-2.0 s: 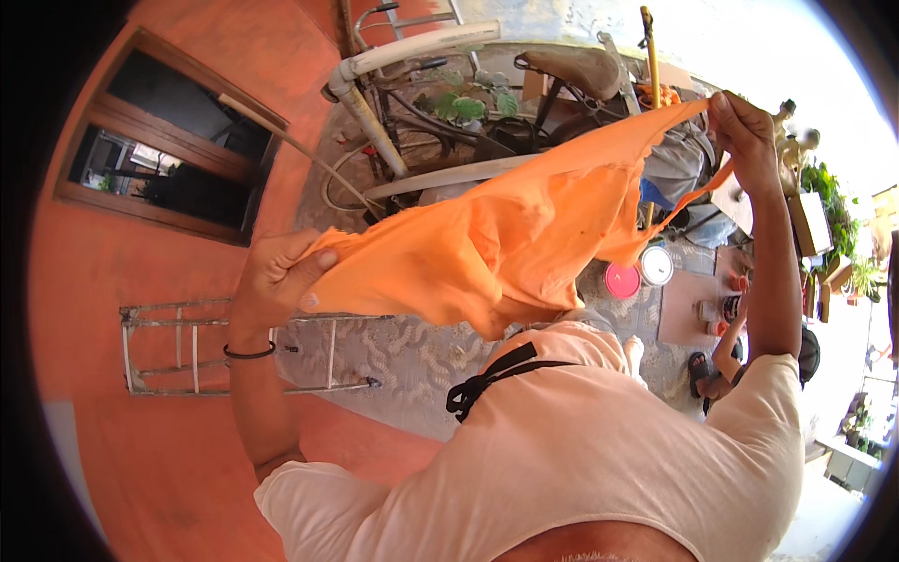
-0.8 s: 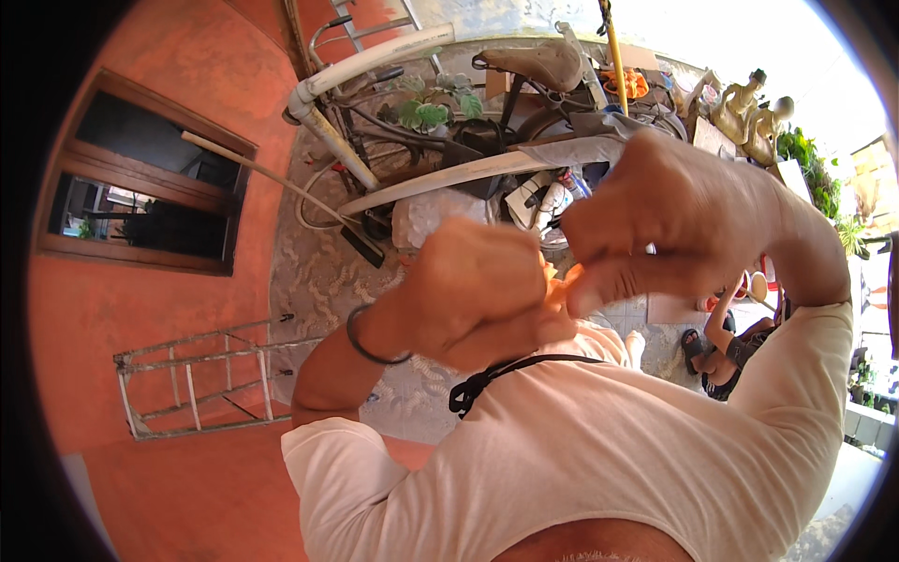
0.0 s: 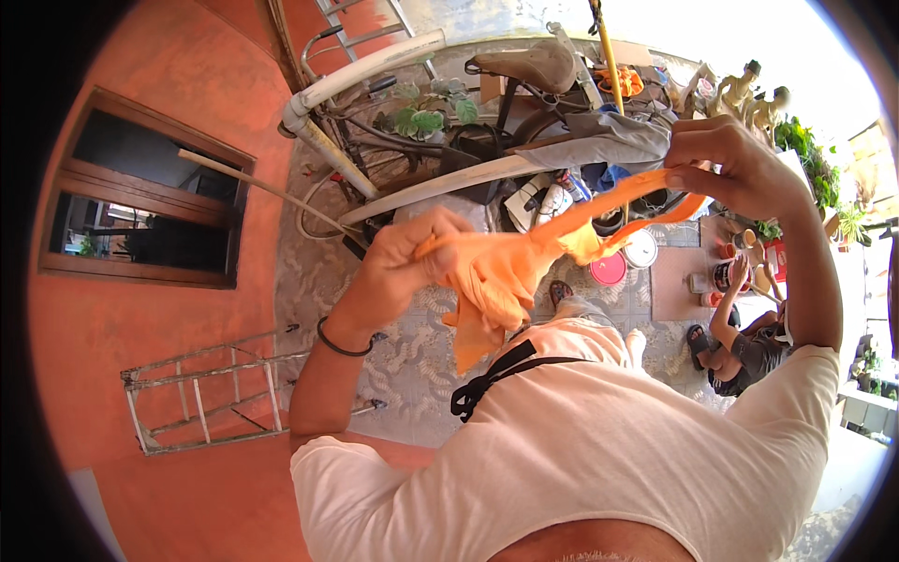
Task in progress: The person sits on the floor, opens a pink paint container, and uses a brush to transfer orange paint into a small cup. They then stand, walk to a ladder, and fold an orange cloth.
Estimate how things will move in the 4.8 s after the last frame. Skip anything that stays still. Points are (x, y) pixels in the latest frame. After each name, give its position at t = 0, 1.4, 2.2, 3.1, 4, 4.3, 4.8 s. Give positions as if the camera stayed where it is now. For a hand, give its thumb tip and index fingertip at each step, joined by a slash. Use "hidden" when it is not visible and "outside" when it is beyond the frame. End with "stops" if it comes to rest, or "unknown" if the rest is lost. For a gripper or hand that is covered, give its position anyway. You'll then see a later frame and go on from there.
large orange cloth: (499, 274) (463, 270) (375, 287) (420, 313) (457, 302) (512, 309) (462, 321)
narrow orange cloth strip: (660, 214) hidden hidden (568, 207) (531, 278) (577, 272) (638, 263)
left hand: (467, 253)/(467, 249) (356, 305)/(356, 295) (298, 203)/(349, 188) (359, 318)/(342, 332) (448, 285)/(437, 264) (498, 325)/(485, 304) (409, 351)/(390, 358)
right hand: (674, 184)/(673, 169) (715, 153)/(730, 167) (454, 272)/(448, 250) (641, 112)/(676, 129) (500, 272)/(518, 256) (499, 302)/(530, 266) (659, 214)/(690, 202)

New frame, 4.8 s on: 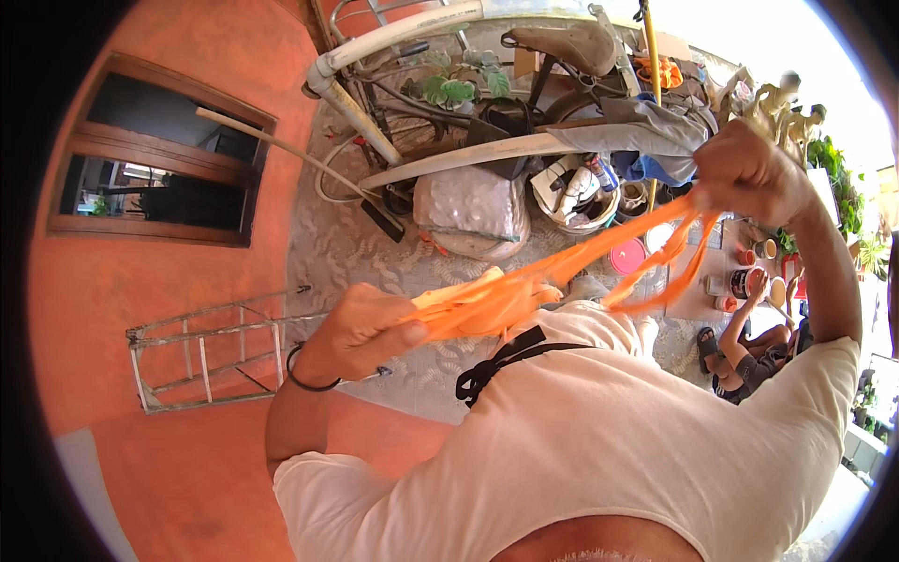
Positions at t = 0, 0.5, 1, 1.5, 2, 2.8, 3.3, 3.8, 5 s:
large orange cloth: (485, 302) (465, 265) (484, 290) (399, 286) (409, 263) (412, 99) (312, 183) (306, 199) (508, 152)
narrow orange cloth strip: (667, 260) (576, 206) (585, 236) (740, 235) (740, 68) (676, 86) stops
left hand: (425, 328)/(404, 333) (423, 162)/(452, 191) (457, 345)/(428, 331) (299, 281)/(286, 305) (285, 300)/(288, 273) (228, 96)/(295, 38) unknown
right hand: (699, 214)/(730, 206) (593, 229)/(562, 161) (616, 274)/(651, 254) (794, 164)/(801, 184) (781, 14)/(779, 20) (566, 153)/(486, 107) (543, 81)/(535, 75) unknown

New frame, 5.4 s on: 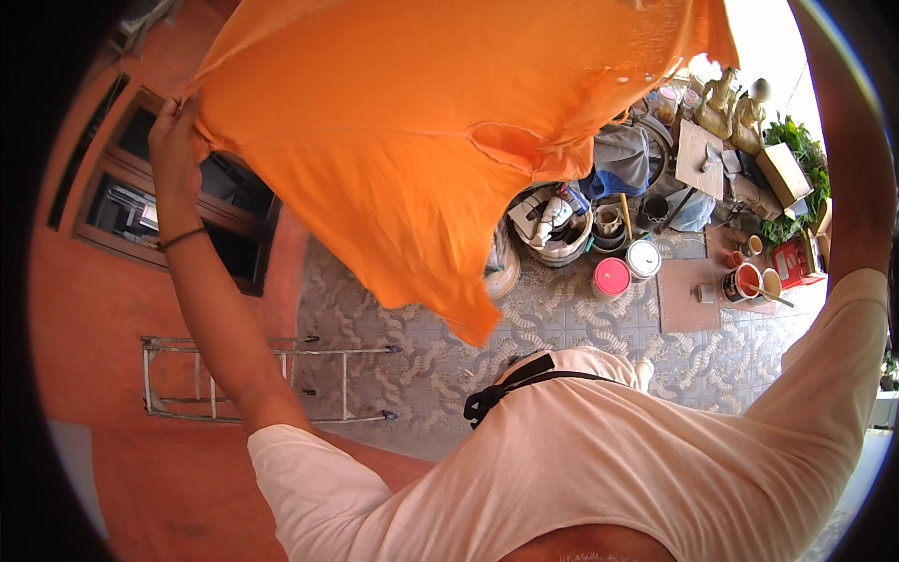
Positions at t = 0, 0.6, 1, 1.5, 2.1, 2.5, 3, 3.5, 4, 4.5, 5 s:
large orange cloth: (435, 126) (477, 109) (531, 158) (528, 221) (563, 260) (564, 255) (530, 218) (405, 231) (428, 277) (448, 239) (562, 162)
left hand: (197, 90)/(203, 94) outside (409, 42)/(414, 29) (482, 105)/(474, 96) (544, 250)/(508, 251) (465, 282)/(453, 283) (304, 171)/(326, 164) (298, 107)/(304, 120) (198, 292)/(206, 293) (189, 373)/(191, 374) (452, 300)/(456, 290)

